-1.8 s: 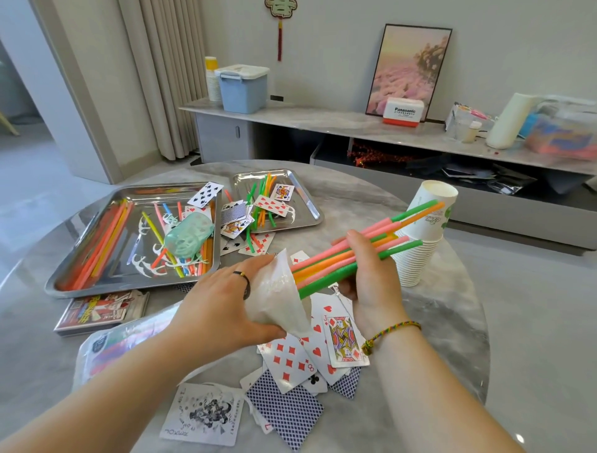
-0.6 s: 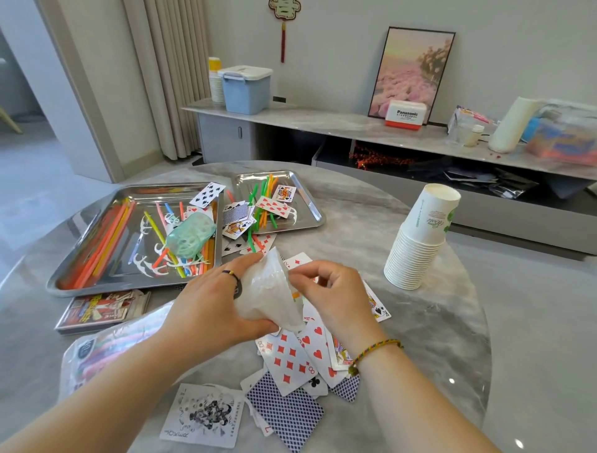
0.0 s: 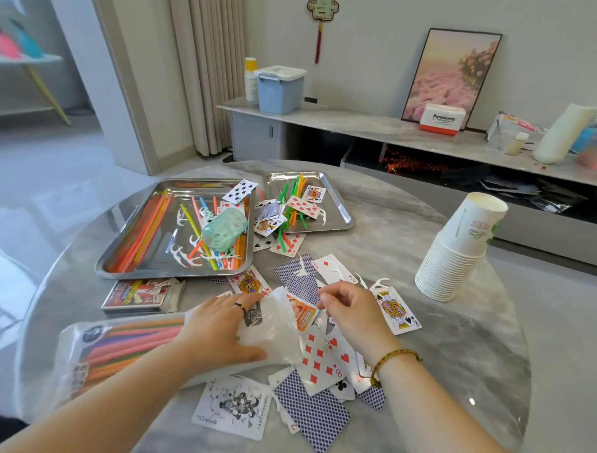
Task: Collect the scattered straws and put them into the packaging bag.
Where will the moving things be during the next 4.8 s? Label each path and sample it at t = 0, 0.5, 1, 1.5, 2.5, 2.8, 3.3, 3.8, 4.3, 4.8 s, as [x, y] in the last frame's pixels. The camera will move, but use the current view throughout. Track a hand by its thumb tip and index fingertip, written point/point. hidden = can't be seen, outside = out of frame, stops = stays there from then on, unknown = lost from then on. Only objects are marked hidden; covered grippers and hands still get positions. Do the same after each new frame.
plastic straw packaging bag: [177, 347] [196, 347] stops
bunch of pink and yellow straws: [145, 231] [145, 231] [145, 231] [146, 236] [195, 213] [187, 219] [181, 220] [164, 169] [222, 127] [404, 230]
left hand: [276, 348]/[269, 280] [165, 271]/[166, 247] [119, 266]/[114, 253] [110, 270]/[112, 255] [109, 265]/[109, 252] [110, 266]/[110, 252] [111, 265]/[111, 251] [112, 269]/[114, 255] [133, 250]/[127, 239] [223, 292]/[227, 263]
right hand: [317, 290]/[310, 292] [297, 298]/[285, 298] [164, 241]/[166, 235] [135, 238]/[159, 225] [190, 222]/[195, 220] [183, 230]/[189, 223] [184, 232]/[183, 228] [163, 173]/[152, 177] [210, 132]/[202, 136] [370, 241]/[362, 236]

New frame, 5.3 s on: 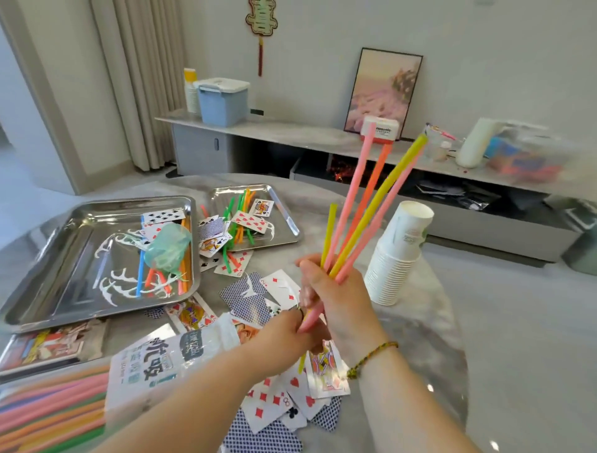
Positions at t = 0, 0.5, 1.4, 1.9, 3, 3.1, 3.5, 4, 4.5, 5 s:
plastic straw packaging bag: [107, 392] [107, 392] [106, 392] [92, 384] [94, 380] [94, 380] [114, 382] [108, 381] [114, 383] [101, 380]
bunch of pink and yellow straws: [343, 250] [328, 259] [342, 282] [311, 283] [334, 280] [343, 276] [284, 294] [274, 295] [267, 321] hidden
left hand: [326, 325]/[325, 337] [330, 336]/[315, 331] [227, 393]/[230, 293] [227, 357]/[224, 283] [237, 371]/[226, 273] [237, 375]/[230, 274] [247, 391]/[250, 277] [254, 389]/[247, 284] [252, 390]/[243, 285] [238, 376]/[235, 277]
right hand: [294, 264]/[295, 267] [290, 268]/[293, 262] [330, 241]/[321, 255] [285, 273]/[280, 299] [317, 250]/[303, 275] [325, 248]/[310, 271] [256, 273]/[264, 307] [265, 279]/[264, 300] [257, 287]/[262, 306] [234, 319]/[227, 320]

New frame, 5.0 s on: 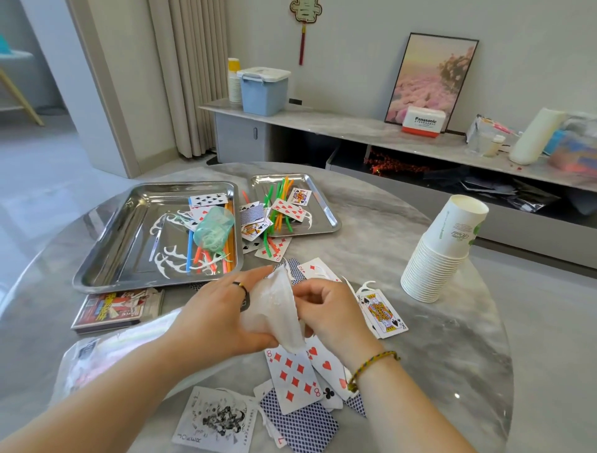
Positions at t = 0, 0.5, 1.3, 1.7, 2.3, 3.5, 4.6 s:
plastic straw packaging bag: [168, 338] [155, 361] [162, 336] stops
bunch of blue, orange and pink straws: [209, 251] [209, 251] [209, 251] [209, 251] [209, 236] [230, 213] [224, 215]
translucent green floss pick container: [214, 229] [214, 229] [210, 221] [201, 213] [147, 241] stops
left hand: [288, 349]/[286, 258] [251, 321]/[251, 274] [118, 269]/[104, 242] [125, 268]/[109, 242] [123, 269]/[99, 236] [128, 271]/[107, 239] [129, 273]/[111, 240]
right hand: [282, 298]/[276, 298] [300, 302]/[290, 300] [192, 222]/[220, 216] [184, 220]/[209, 212] [194, 221]/[199, 225] [216, 221]/[218, 225] [201, 218]/[201, 224]

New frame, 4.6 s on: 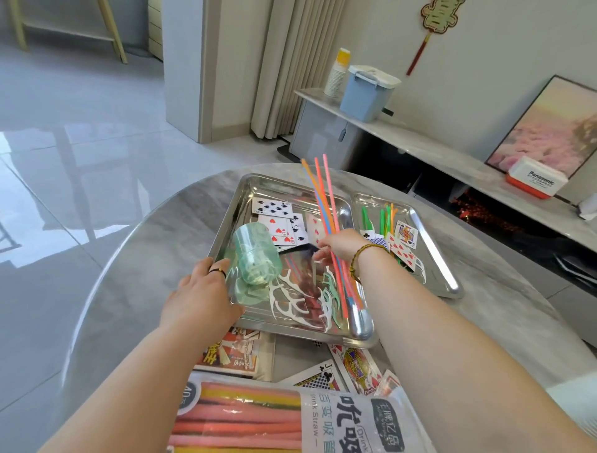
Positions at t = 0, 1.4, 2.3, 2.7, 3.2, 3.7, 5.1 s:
plastic straw packaging bag: [294, 417] [275, 443] outside outside outside [310, 445] [294, 451]
bunch of blue, orange and pink straws: [333, 238] outside outside outside outside [584, 446] [515, 450]
left hand: [244, 297]/[228, 246] outside/[399, 369] outside/[432, 403] outside/[420, 400] outside/[424, 399] outside/[421, 394] outside/[412, 401]
right hand: [322, 243]/[316, 247] outside/[592, 409] [556, 404]/[566, 446] [562, 408]/[566, 439] [564, 405]/[573, 444] [560, 411]/outside [489, 408]/[506, 451]

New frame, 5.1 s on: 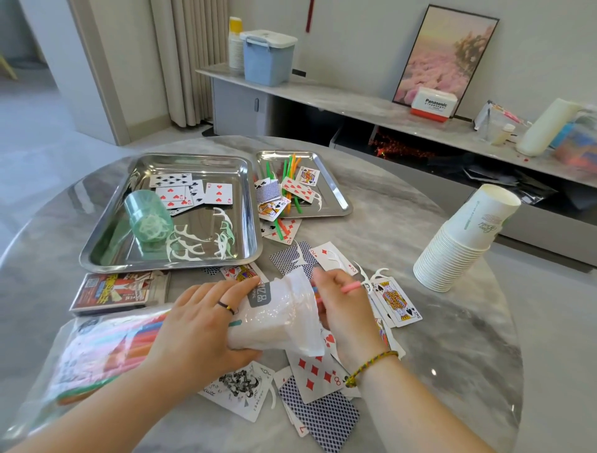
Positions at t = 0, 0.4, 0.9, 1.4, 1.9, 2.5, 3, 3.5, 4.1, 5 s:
plastic straw packaging bag: [173, 341] [169, 336] [158, 336] [263, 261] [263, 261] [263, 261] [263, 261] [263, 261] [263, 261] [162, 336]
bunch of blue, orange and pink straws: [336, 291] [315, 293] hidden hidden hidden hidden hidden hidden hidden hidden
bunch of green and orange straws: [286, 182] [286, 182] [286, 182] [286, 182] [285, 183] [277, 187] [278, 186] [300, 176] [339, 101] [390, 192]
left hand: [263, 349]/[255, 279] [257, 346]/[252, 277] [250, 346]/[243, 278] [226, 272]/[250, 223] [230, 230]/[227, 250] [228, 221]/[231, 254] [207, 229]/[237, 218] [231, 228]/[236, 215] [233, 231]/[231, 230] [215, 351]/[243, 277]
right hand: [310, 267]/[311, 287] [312, 279]/[312, 283] [289, 273]/[263, 288] [301, 240]/[299, 238] [277, 168]/[287, 162] [268, 179]/[276, 180] [273, 188]/[279, 190] [292, 168]/[289, 171] [330, 93]/[326, 93] [363, 185]/[360, 192]

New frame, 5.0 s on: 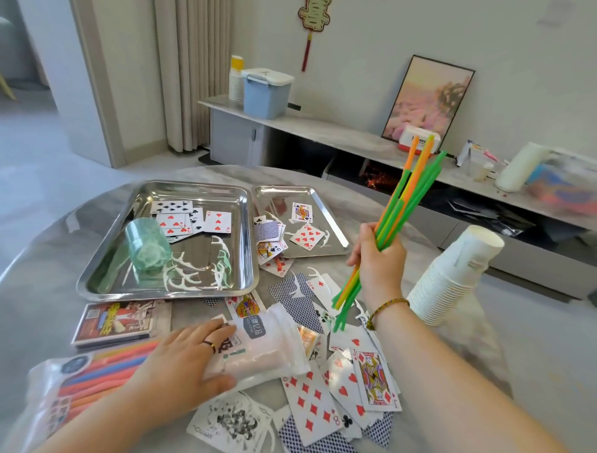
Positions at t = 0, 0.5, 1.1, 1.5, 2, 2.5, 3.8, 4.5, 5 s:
plastic straw packaging bag: [163, 374] [160, 376] [180, 370] stops
bunch of green and orange straws: [387, 234] [375, 265] [221, 284] [163, 260] [165, 247] [169, 284] [544, 424] [496, 371] [438, 346]
single red-orange straw: hidden hidden hidden hidden [279, 261] [318, 258] [364, 431] [397, 319] [380, 313]
left hand: [224, 393]/[243, 311] [226, 400]/[245, 310] [264, 346]/[259, 332] [204, 281]/[196, 295] [201, 278]/[191, 296] [215, 295]/[195, 318] [401, 372]/[407, 396] [388, 377]/[390, 372] [364, 384]/[363, 377]
right hand: [361, 224]/[359, 232] [358, 237]/[360, 243] [236, 241]/[231, 258] [269, 249]/[270, 263] [276, 261]/[286, 265] [353, 246]/[349, 248] [422, 323]/[375, 305] [377, 312]/[383, 314] [347, 308]/[355, 313]

